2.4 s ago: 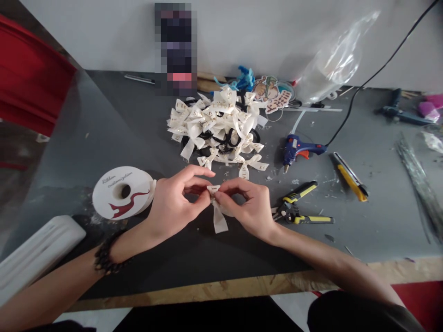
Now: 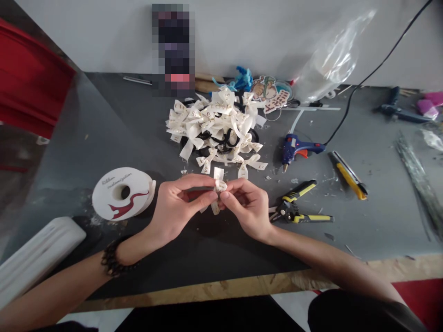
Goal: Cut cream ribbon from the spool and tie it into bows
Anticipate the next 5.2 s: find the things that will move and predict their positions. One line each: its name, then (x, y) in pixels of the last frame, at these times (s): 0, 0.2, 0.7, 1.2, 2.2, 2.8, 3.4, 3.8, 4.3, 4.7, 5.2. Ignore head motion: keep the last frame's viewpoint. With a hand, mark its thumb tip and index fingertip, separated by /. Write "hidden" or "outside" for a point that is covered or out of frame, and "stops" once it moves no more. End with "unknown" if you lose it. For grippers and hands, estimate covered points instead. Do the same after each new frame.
cream ribbon bow: (219, 188) (218, 192) (218, 208) (219, 208) (214, 190) (217, 188) (218, 188) (220, 187) (212, 182) (215, 187) (219, 190)
left hand: (219, 194)/(217, 185) (220, 197)/(217, 191) (216, 192)/(211, 194) (213, 191)/(208, 206) (219, 193)/(210, 186) (217, 189)/(209, 179) (218, 193)/(212, 185) (210, 177)/(213, 179) (213, 182)/(210, 179) (219, 189)/(215, 188) (220, 194)/(217, 187)
right hand: (221, 195)/(222, 193) (220, 198)/(222, 195) (219, 192)/(217, 182) (223, 203)/(220, 201) (214, 195)/(219, 184) (218, 190)/(220, 192) (217, 189)/(220, 193) (220, 189)/(220, 189) (222, 185)/(224, 176) (226, 186)/(224, 181) (227, 187)/(224, 187)

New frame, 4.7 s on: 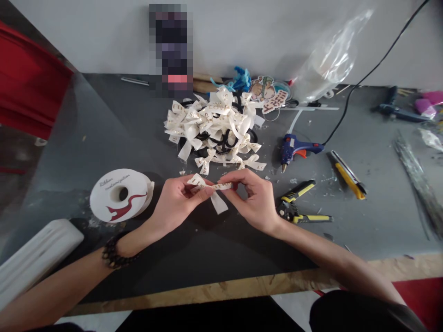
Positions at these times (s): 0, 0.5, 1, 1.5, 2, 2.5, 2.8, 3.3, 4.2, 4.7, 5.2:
cream ribbon bow: (213, 188) (218, 191) (218, 195) (218, 196) (212, 192) (214, 190) (213, 189) (216, 186) (217, 185) (208, 184) (209, 202)
left hand: (218, 190)/(214, 189) (218, 194)/(215, 188) (211, 197)/(213, 197) (217, 197)/(214, 195) (210, 198)/(209, 198) (208, 196)/(208, 199) (207, 195)/(207, 203) (216, 197)/(199, 199) (215, 193)/(208, 181) (206, 190)/(194, 184) (212, 192)/(195, 185)
right hand: (224, 187)/(222, 181) (226, 188)/(222, 188) (228, 195)/(217, 193) (225, 191)/(224, 193) (226, 190)/(221, 191) (215, 194)/(217, 199) (215, 192)/(218, 197) (216, 192)/(216, 196) (216, 198)/(216, 201) (215, 200)/(223, 183) (212, 204)/(214, 180)

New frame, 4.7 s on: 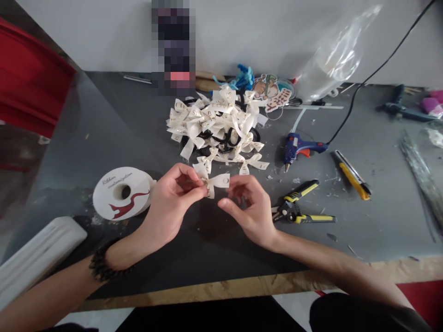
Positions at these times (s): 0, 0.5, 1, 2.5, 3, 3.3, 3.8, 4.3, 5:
cream ribbon bow: (210, 183) (212, 201) (214, 198) (215, 191) (219, 192) (220, 193) (222, 185) (222, 185) (223, 181)
left hand: (208, 189)/(197, 182) (215, 191)/(198, 184) (211, 186)/(195, 178) (218, 191)/(206, 180) (220, 193)/(211, 171) (219, 194)/(211, 177) (224, 197)/(213, 174) (226, 201)/(210, 178) (217, 189)/(208, 163)
right hand: (218, 199)/(226, 182) (214, 203)/(217, 179) (214, 202)/(213, 191) (219, 194)/(226, 186) (219, 193)/(218, 189) (218, 194)/(219, 192) (221, 189)/(223, 186) (222, 187)/(226, 191) (226, 184)/(228, 188)

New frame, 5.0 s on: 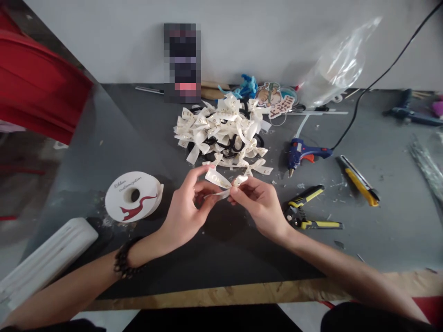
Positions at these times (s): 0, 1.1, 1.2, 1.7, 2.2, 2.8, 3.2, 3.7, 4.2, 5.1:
cream ribbon bow: (226, 185) (226, 188) (226, 187) (220, 193) (219, 194) (221, 196) (219, 194) (219, 192) (220, 197) (220, 206)
left hand: (221, 193)/(212, 167) (226, 206)/(225, 193) (219, 203)/(221, 188) (218, 190)/(216, 168) (222, 195)/(217, 187) (220, 203)/(222, 187) (210, 179)/(209, 164) (222, 193)/(217, 182) (227, 198)/(220, 199) (227, 207)/(224, 211)
right hand: (229, 188)/(231, 192) (225, 188)/(229, 194) (225, 186)/(229, 192) (219, 200)/(219, 194) (222, 196)/(224, 196) (223, 195)/(225, 198) (220, 197)/(220, 190) (225, 192)/(225, 184) (234, 187)/(228, 180) (221, 200)/(220, 190)

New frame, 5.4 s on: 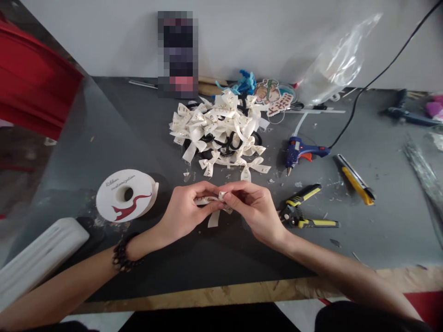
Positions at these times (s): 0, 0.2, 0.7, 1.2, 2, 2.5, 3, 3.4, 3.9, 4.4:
cream ribbon bow: (218, 202) (218, 203) (219, 202) (223, 203) (221, 201) (221, 201) (220, 196) (221, 194) (221, 196) (227, 185)
left hand: (227, 204)/(223, 195) (226, 204)/(220, 192) (227, 204)/(221, 194) (220, 195)/(218, 197) (217, 192)/(219, 194) (221, 193)/(218, 197) (216, 187)/(216, 186) (224, 199)/(216, 180) (223, 201)/(218, 179) (207, 175)/(213, 172)
right hand: (224, 195)/(221, 189) (220, 199)/(224, 194) (225, 192)/(230, 187) (221, 198)/(230, 184) (224, 191)/(231, 184) (223, 192)/(229, 184) (218, 201)/(222, 187) (225, 195)/(221, 192) (222, 196)/(221, 196) (227, 187)/(228, 189)

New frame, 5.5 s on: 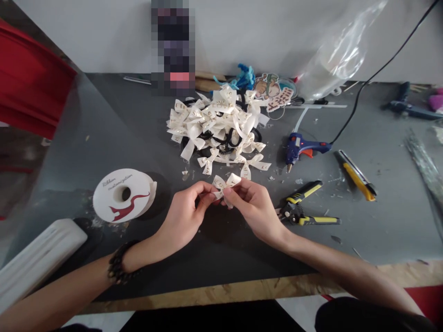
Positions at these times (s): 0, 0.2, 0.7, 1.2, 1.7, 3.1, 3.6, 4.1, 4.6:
cream ribbon bow: (224, 187) (224, 187) (224, 187) (230, 179) (220, 193) (223, 204) (226, 217) (224, 219) (216, 191)
left hand: (218, 192)/(219, 196) (222, 197)/(220, 199) (222, 198)/(220, 199) (224, 197)/(223, 199) (221, 191)/(214, 185) (218, 207)/(212, 210) (230, 229)/(225, 239) (230, 234)/(229, 248) (208, 181)/(209, 191)
right hand: (223, 188)/(225, 193) (222, 190)/(225, 193) (222, 191)/(226, 193) (231, 177)/(233, 185) (222, 191)/(221, 184) (230, 191)/(231, 197) (224, 195)/(226, 200) (221, 197)/(223, 202) (219, 198)/(226, 179)

